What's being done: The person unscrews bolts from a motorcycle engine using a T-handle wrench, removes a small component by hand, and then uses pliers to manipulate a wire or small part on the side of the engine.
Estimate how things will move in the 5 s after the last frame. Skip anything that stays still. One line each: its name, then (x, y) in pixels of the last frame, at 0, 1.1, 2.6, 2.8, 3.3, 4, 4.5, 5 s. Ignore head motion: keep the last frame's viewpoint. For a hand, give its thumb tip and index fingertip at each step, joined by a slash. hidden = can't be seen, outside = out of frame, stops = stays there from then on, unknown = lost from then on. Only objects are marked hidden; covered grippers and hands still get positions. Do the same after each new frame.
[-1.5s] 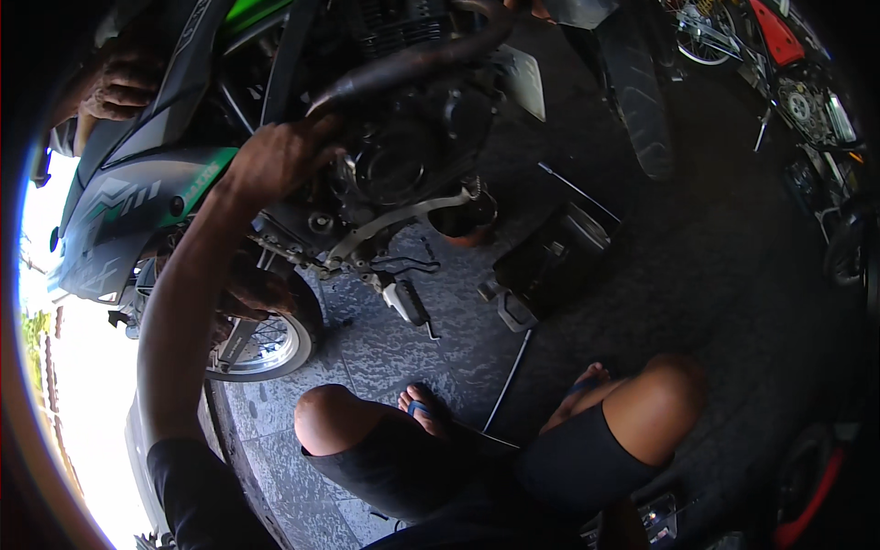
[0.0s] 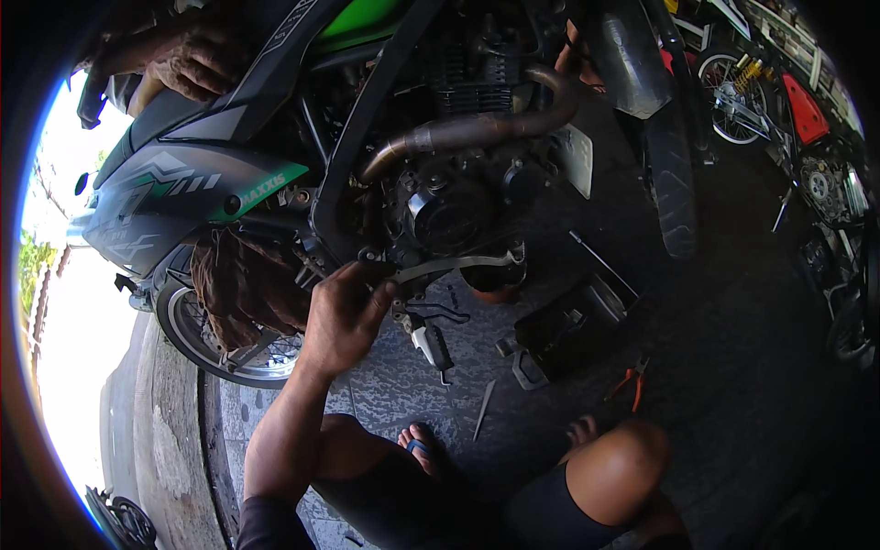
silver rear brake pedal lever: (447, 264) (452, 260) (439, 282) (435, 283) (436, 283) (399, 283) (422, 277) (414, 280)
long steel T-handle wrench: (487, 410) (677, 383) stops
left hand: (391, 286)/(384, 274) (415, 179)/(407, 155) (437, 182)/(417, 179) (433, 178)/(405, 181) (418, 175)/(394, 177) (476, 269)/(474, 268) (490, 280)/(484, 276) (482, 286)/(474, 279)
right hand: (574, 422)/(575, 424) (506, 235)/(518, 246) (503, 269)/(505, 272) (498, 278)/(513, 255) (502, 260)/(515, 239) (488, 258)/(502, 243) (515, 195)/(515, 187) (512, 192)/(502, 181)

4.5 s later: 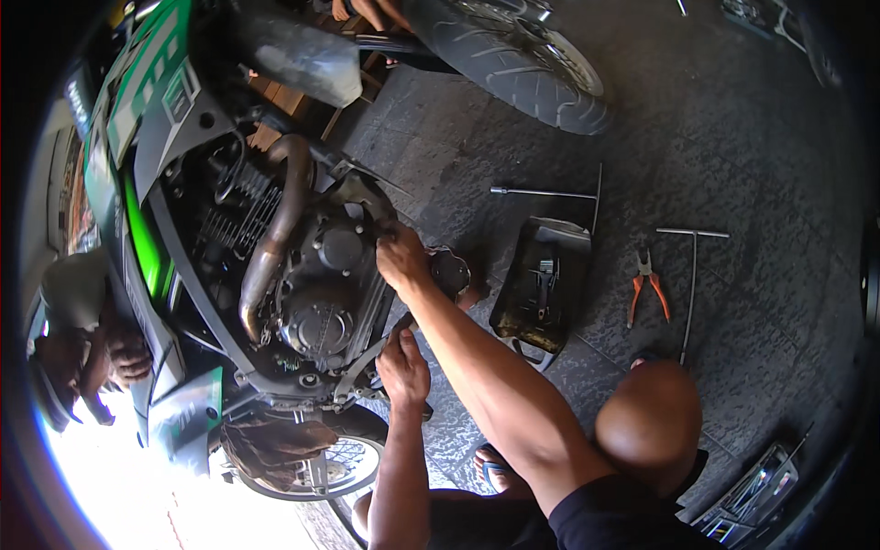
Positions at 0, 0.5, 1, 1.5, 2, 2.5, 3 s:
silver rear brake pedal lever: (369, 356) (370, 356) (368, 352) (369, 353) (378, 353) (385, 348) (391, 347)
left hand: (404, 330)/(407, 323) (405, 337)/(405, 329) (411, 334)/(411, 322) (420, 333)/(416, 320) (431, 331)/(413, 314) (357, 372)/(346, 367) (357, 363)/(351, 359)
right hand: (379, 237)/(377, 229) (372, 240)/(360, 237) (369, 229)/(355, 221) (360, 221)/(365, 216) (394, 243)/(411, 233) (402, 244)/(424, 231) (407, 253)/(428, 231)

